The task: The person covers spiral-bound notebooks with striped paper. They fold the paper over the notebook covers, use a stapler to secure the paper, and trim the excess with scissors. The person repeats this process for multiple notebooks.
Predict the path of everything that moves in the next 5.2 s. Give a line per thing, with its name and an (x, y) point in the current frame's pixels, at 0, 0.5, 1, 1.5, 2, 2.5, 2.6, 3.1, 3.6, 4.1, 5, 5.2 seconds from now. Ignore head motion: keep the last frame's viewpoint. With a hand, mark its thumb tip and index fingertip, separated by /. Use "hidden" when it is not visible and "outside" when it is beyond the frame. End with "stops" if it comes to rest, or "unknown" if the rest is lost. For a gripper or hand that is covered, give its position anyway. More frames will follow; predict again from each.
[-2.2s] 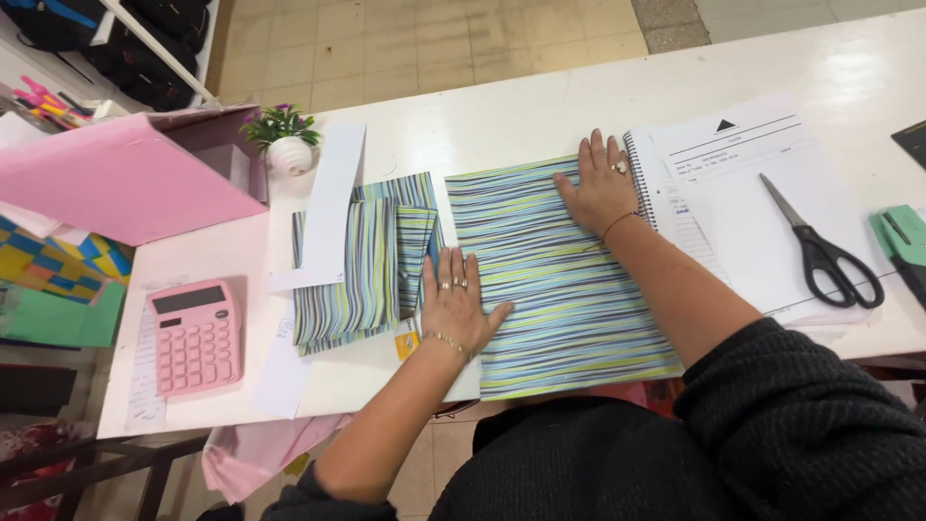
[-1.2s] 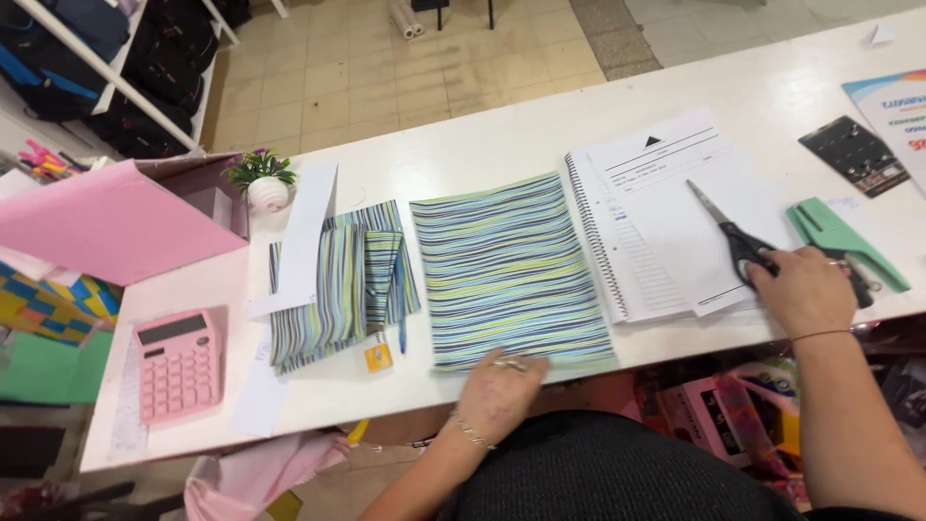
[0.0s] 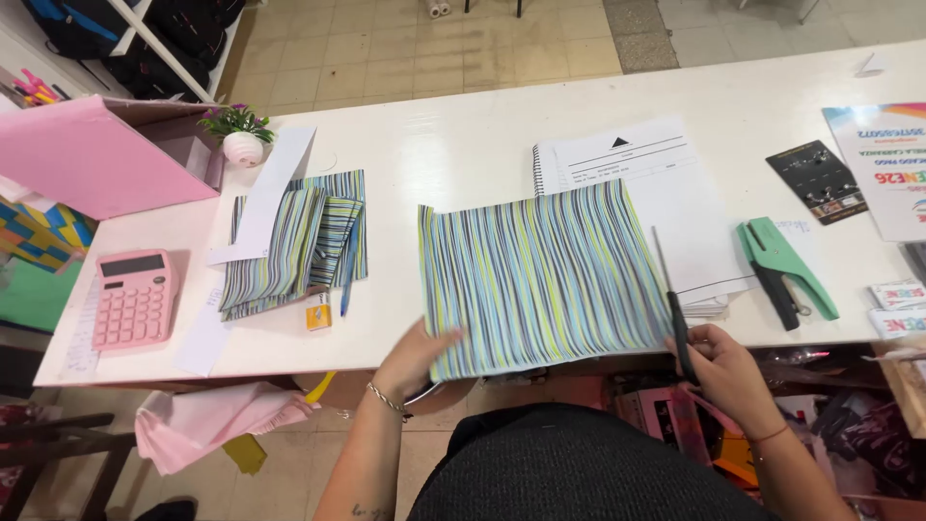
striped paper sheet: (543, 282) (520, 190) (568, 166) (570, 171) (587, 173) (608, 201) (607, 201) (603, 238) (590, 243) (576, 273) (531, 269) (519, 268)
black-handled scissors: (674, 307) (640, 367) (600, 329) (600, 328) (605, 335) (618, 348) (619, 346) (625, 337) (623, 331) (628, 309) (596, 271) (589, 264)
left hand: (466, 332)/(463, 310) (443, 276)/(435, 267) (463, 277)/(462, 283) (468, 279)/(469, 277) (475, 278)/(458, 284) (496, 296)/(498, 295) (493, 296)/(497, 296) (501, 317)/(505, 318) (501, 320)/(508, 311) (506, 336)/(513, 329) (500, 330)/(500, 329) (496, 330)/(498, 324)
right hand: (669, 341)/(681, 352) (648, 413)/(635, 385) (595, 373)/(593, 369) (595, 382)/(602, 380) (598, 378)/(618, 398) (602, 363)/(607, 375) (605, 363)/(614, 378) (611, 367)/(620, 369) (618, 344)/(614, 359) (610, 311)/(598, 322) (588, 288)/(584, 306) (577, 275)/(574, 297)

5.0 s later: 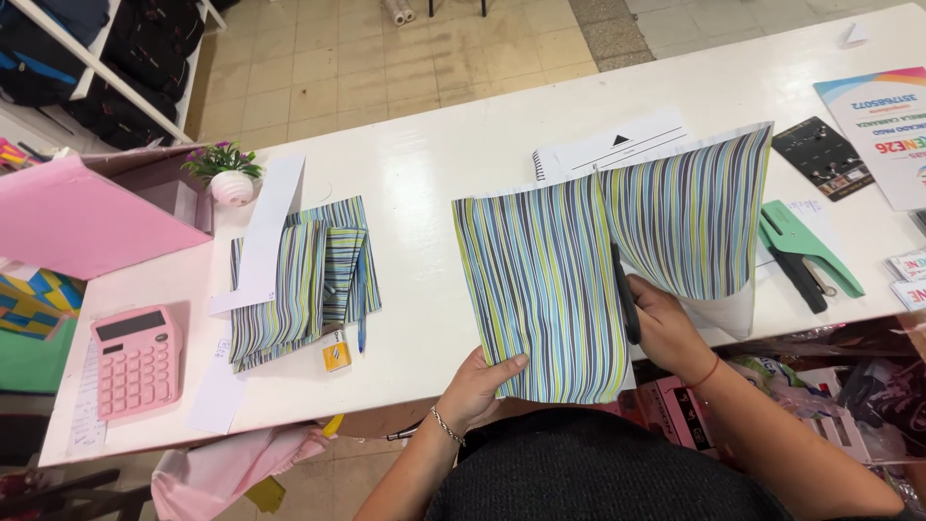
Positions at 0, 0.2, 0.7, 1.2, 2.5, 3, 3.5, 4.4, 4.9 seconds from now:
striped paper sheet: (557, 282) (542, 281) (504, 278) (485, 278) (489, 307) (487, 304) stops
black-handled scissors: (621, 275) (612, 268) (600, 246) (630, 228) stops
left hand: (531, 348)/(531, 347) (526, 347)/(527, 341) (497, 344)/(500, 327) (479, 340)/(485, 326) (469, 390)/(469, 381) (467, 384)/(464, 378) (474, 379)/(464, 382) (508, 373)/(501, 373) (507, 369)/(500, 371)
right hand: (614, 293)/(611, 311) (601, 281)/(598, 302) (596, 274)/(596, 302) (626, 258)/(634, 245) (555, 377)/(549, 370) (553, 373)/(551, 366) (552, 365)/(560, 360) stops

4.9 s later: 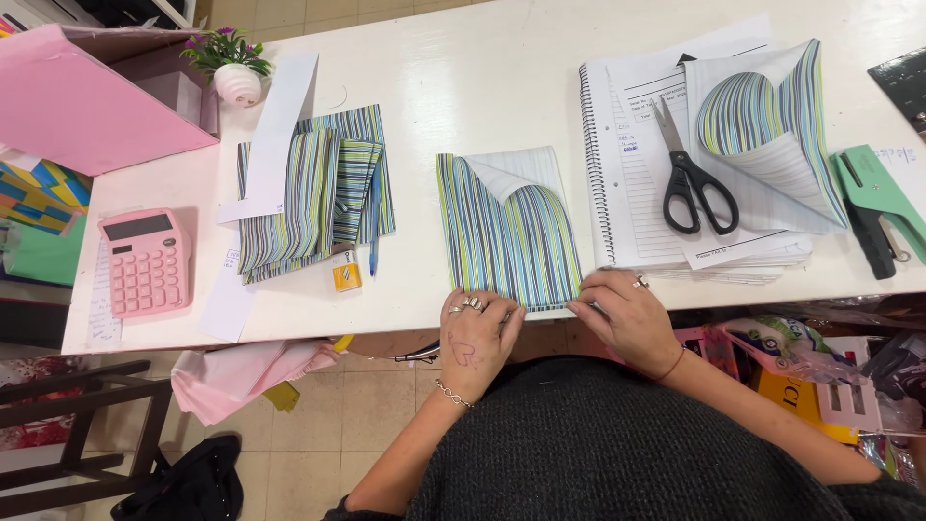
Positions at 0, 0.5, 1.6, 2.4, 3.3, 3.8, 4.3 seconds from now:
striped paper sheet: (508, 234) (509, 235) (495, 300) (512, 267) (481, 247) stops
black-handled scissors: (686, 169) (686, 169) (682, 171) (690, 175) (696, 257) (629, 287) (629, 286)
left hand: (523, 308)/(515, 310) (499, 310)/(486, 313) (474, 213)/(476, 197) (520, 210)/(521, 207) (465, 167)/(476, 162) (474, 163)/(476, 168) (474, 165)/(471, 176)
right hand: (572, 304)/(582, 303) (571, 302)/(586, 301) (677, 205)/(711, 204) (599, 262)/(603, 257) (694, 304)/(705, 323) (635, 345)/(653, 347) (632, 335)/(656, 351)

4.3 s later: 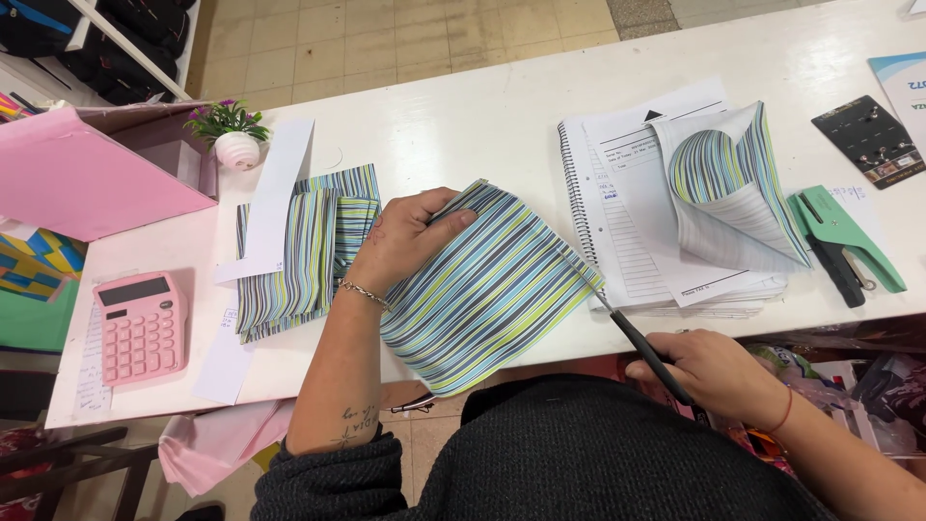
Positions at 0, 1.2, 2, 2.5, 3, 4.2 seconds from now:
striped paper sheet: (485, 289) (511, 330) (503, 338) (480, 306) (488, 325) (486, 284)
black-handled scissors: (622, 321) (606, 315) (578, 285) (619, 209) (628, 225) (628, 225)
left hand: (471, 215)/(467, 226) (516, 245)/(516, 247) (524, 248)/(513, 267) (478, 223)/(478, 239) (489, 269)/(503, 253) (458, 363)/(450, 358)
right hand: (630, 369)/(654, 383) (593, 345)/(626, 351) (576, 316)/(605, 330) (624, 247)/(645, 246) (542, 314)/(532, 287) (554, 346)/(558, 341)

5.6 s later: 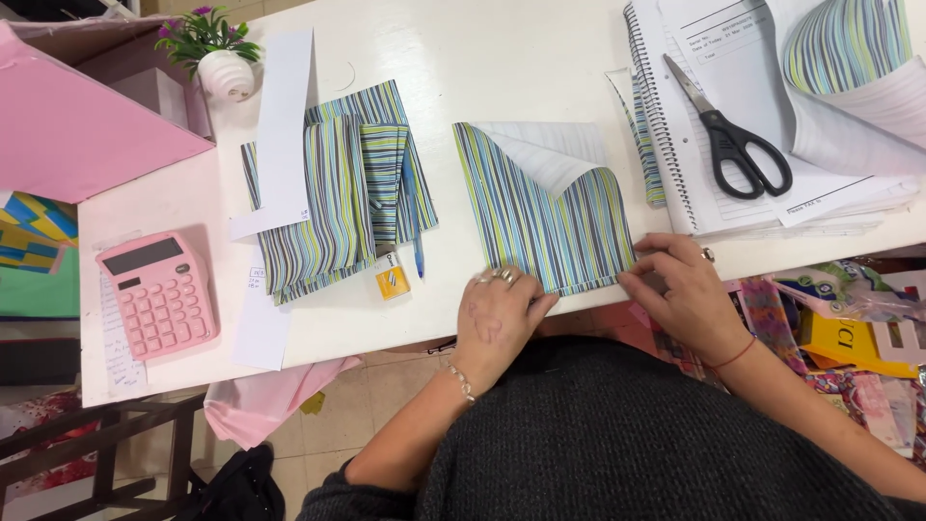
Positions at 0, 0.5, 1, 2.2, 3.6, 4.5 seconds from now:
striped paper sheet: (546, 211) (549, 207) (551, 210) (550, 206) (567, 231) (567, 231)
mint green stapler: outside outside outside outside outside (664, 331)
left hand: (551, 297)/(534, 299) (523, 297)/(507, 302) (518, 295)/(499, 284) (551, 323)/(560, 286) (575, 330)/(569, 319) (615, 330)/(597, 318)
right hand: (624, 276)/(635, 273) (628, 276)/(639, 273) (630, 274)/(644, 270) (583, 329)/(573, 285) outside (682, 380)/(662, 350)

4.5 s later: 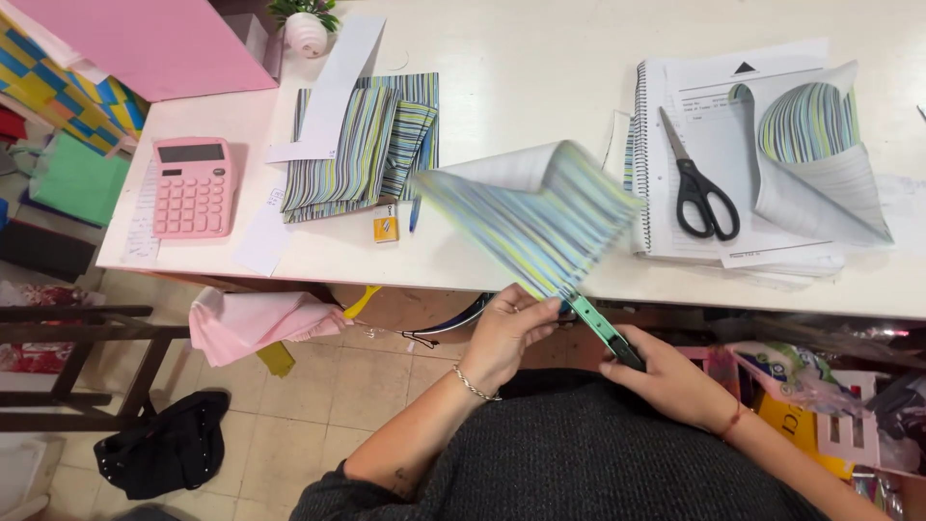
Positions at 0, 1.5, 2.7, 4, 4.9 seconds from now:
striped paper sheet: (538, 214) (536, 218) (530, 235) (541, 161) (541, 161)
mint green stapler: (600, 327) (592, 318) (623, 309) (596, 295) (547, 273)
left hand: (556, 305)/(545, 296) (544, 281)/(538, 288) (527, 296)/(522, 302) (575, 303)/(566, 287) (510, 284)/(503, 265)
right hand: (602, 369)/(595, 344) (585, 347)/(593, 321) (611, 334)/(614, 299) (634, 335)/(678, 258) (678, 274)/(674, 274)

